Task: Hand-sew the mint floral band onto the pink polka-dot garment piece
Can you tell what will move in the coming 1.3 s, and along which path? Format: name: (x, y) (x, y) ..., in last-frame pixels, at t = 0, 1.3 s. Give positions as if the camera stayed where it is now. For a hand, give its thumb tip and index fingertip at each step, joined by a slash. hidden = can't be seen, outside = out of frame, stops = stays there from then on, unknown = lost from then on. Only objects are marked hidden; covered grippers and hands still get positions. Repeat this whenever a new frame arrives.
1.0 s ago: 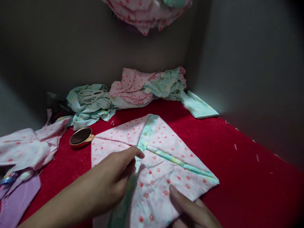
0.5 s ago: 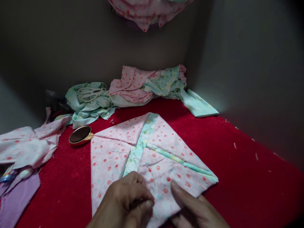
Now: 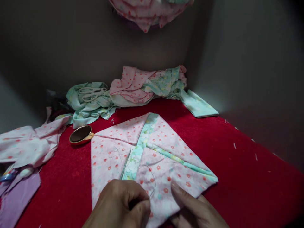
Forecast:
sewing needle with thread: (151, 198) (150, 190)
left hand: (145, 203)/(147, 221) (144, 196)/(148, 209)
right hand: (176, 178)/(165, 166) (168, 185)/(166, 169)

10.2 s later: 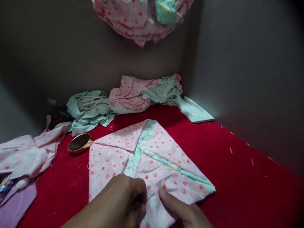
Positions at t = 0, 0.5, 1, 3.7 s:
left hand: (135, 206)/(141, 217) (140, 205)/(143, 213) (155, 187)/(156, 202) (87, 131)/(88, 128)

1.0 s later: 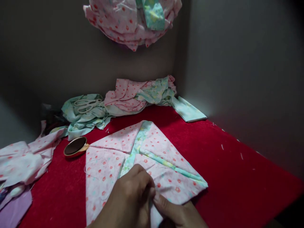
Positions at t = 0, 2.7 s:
pink polka-dot garment piece with mint band: (141, 170) (140, 176)
left hand: (150, 186)/(151, 200) (83, 135)/(83, 132)

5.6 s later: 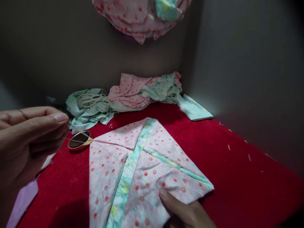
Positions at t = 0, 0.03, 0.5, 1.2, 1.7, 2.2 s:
sewing needle with thread: (69, 121) (69, 122) hidden hidden hidden (150, 189)
right hand: (164, 188)/(153, 172) (163, 189)/(153, 174) (175, 175)/(166, 165) (170, 187)/(166, 164) (169, 187)/(167, 165) (165, 187)/(156, 166)

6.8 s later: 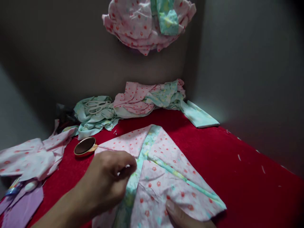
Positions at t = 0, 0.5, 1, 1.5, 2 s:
sewing needle with thread: (136, 168) (107, 146) (151, 194) (143, 180) (135, 179)
left hand: (128, 170)/(131, 179) (107, 148)/(110, 149) (140, 193)/(139, 204) (144, 173)/(132, 190) (136, 176)/(128, 187)

